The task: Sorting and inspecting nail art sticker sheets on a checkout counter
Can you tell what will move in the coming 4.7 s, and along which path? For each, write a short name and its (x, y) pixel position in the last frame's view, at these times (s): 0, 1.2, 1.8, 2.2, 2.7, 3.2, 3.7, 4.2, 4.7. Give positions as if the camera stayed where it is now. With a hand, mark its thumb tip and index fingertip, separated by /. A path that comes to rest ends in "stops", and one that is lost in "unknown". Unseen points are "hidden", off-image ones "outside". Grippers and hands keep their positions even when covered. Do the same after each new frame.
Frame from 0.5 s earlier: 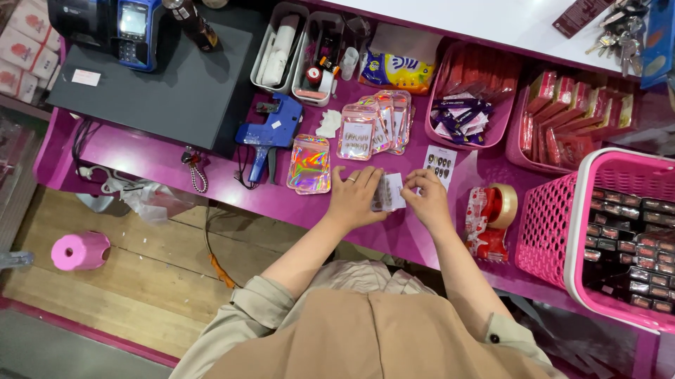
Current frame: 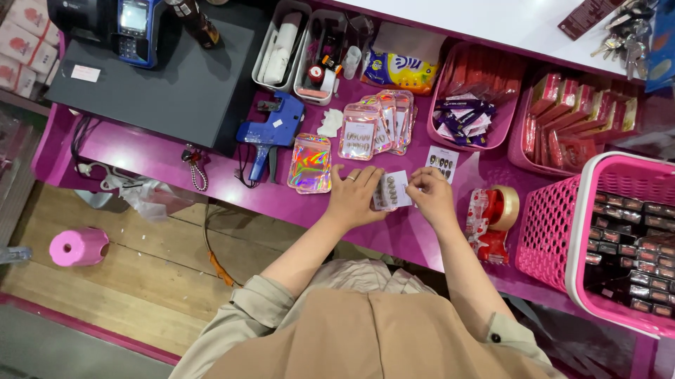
white card of press-on nails: (394, 191) (392, 189) (399, 186) (390, 193) (379, 192) (376, 192) (373, 191) (378, 195) (376, 195)
pink holographic pouch: (378, 194) (372, 193) (361, 187) (329, 168) (303, 177) (310, 175) stops
left hand: (385, 211)/(381, 170) (381, 211)/(375, 170) (365, 206)/(356, 164) (347, 186)/(323, 159) (359, 186)/(343, 161) (369, 207)/(369, 178) stops
right hand: (410, 189)/(409, 188) (407, 186)/(409, 186) (418, 183)/(419, 181) (396, 181)/(396, 176) (387, 177)/(386, 172) (380, 192)/(379, 185) (371, 193)/(372, 187) (379, 174)/(381, 171) (378, 176)/(381, 171)

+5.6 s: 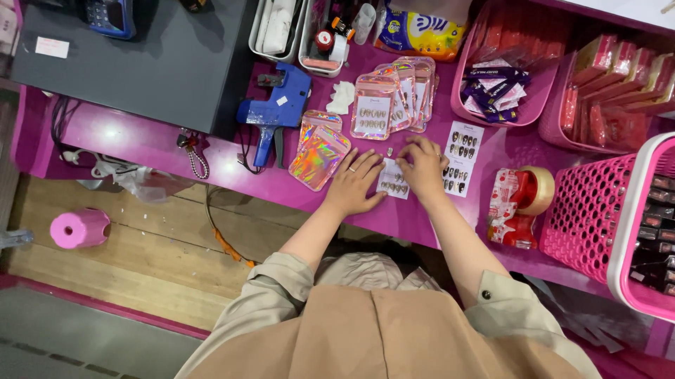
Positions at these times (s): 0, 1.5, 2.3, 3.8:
right hand: (398, 162)/(401, 158) (404, 164)/(408, 158) (402, 183)/(406, 176) (409, 185)/(411, 178)

